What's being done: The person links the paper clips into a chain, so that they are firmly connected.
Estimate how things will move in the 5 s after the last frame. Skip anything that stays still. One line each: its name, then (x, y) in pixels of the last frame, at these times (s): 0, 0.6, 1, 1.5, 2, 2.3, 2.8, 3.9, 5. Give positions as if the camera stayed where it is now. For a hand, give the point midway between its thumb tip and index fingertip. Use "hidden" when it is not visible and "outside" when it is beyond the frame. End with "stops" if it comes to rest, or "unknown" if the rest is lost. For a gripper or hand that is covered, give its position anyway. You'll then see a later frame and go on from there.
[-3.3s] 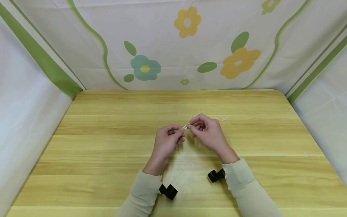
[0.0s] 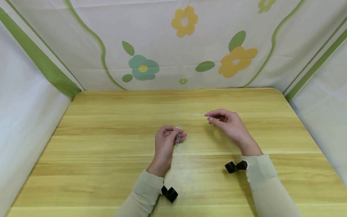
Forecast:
white paper clip chain: (178, 140) (179, 141) (185, 138) (187, 142) (187, 141) (184, 138) (182, 139) (186, 136) (183, 139)
white paper clip: (177, 128) (184, 126) hidden hidden hidden hidden hidden hidden hidden
white paper clip: (208, 117) (197, 121) (192, 125) (193, 127) (194, 124) stops
left hand: (178, 130) (183, 127) (189, 127) (192, 132) (193, 134) (189, 131) stops
right hand: (208, 118) (199, 122) (194, 127) (194, 130) (195, 125) (195, 121) (197, 120) (195, 124) (198, 121)

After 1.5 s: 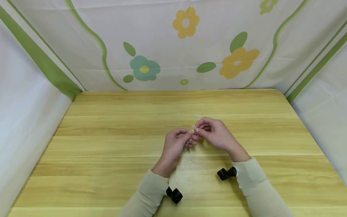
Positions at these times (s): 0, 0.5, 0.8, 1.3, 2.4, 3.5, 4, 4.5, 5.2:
white paper clip: (194, 128) (195, 125) (196, 121) (198, 123) (195, 126) (196, 124) (193, 128) (189, 124) (184, 124)
left hand: (193, 133) (194, 135) (190, 132) (189, 131) (192, 132) (191, 131) (192, 131) (188, 129) (184, 128)
right hand: (195, 131) (196, 126) (196, 122) (198, 121) (196, 125) (199, 122) (196, 124) (195, 118) (217, 112)

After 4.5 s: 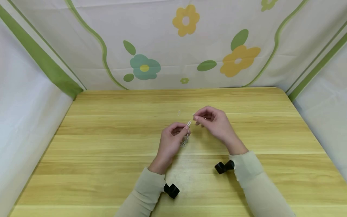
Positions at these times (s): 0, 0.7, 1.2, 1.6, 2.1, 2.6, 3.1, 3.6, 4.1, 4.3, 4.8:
white paper clip: hidden (215, 116) (214, 117) (210, 119) (206, 121) (201, 119) (194, 122) (190, 123) (193, 120) stops
right hand: (196, 117) (217, 110) (216, 118) (211, 119) (206, 119) (202, 119) (196, 122) (191, 124) (193, 121) stops

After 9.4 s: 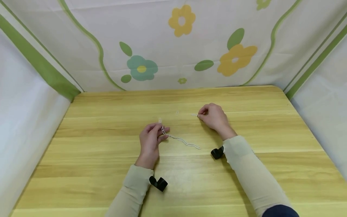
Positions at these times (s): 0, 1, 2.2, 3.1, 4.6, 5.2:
white paper clip chain: (175, 138) (182, 141) stops
white paper clip: (160, 121) (177, 121) (184, 123) (186, 124) hidden hidden
white paper clip: (198, 115) (197, 116) (194, 118) (191, 120) (191, 119) (190, 122)
left hand: (160, 124) (177, 125) (184, 127) stops
right hand: (199, 115) (198, 116) (195, 119) (192, 120) (192, 117) (190, 121)

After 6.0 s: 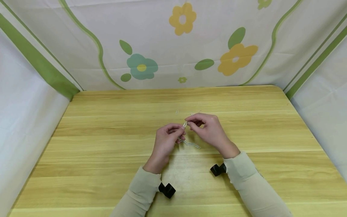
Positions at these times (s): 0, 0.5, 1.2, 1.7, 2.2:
white paper clip chain: (184, 141) (183, 140) (186, 140) (178, 141) (177, 140)
white paper clip: (187, 122) (187, 121) (188, 126) (169, 119) (166, 117)
left hand: (185, 129) (182, 126) (189, 129) (170, 122) (166, 120)
right hand: (188, 123) (188, 121) (191, 122) (195, 113) (192, 118)

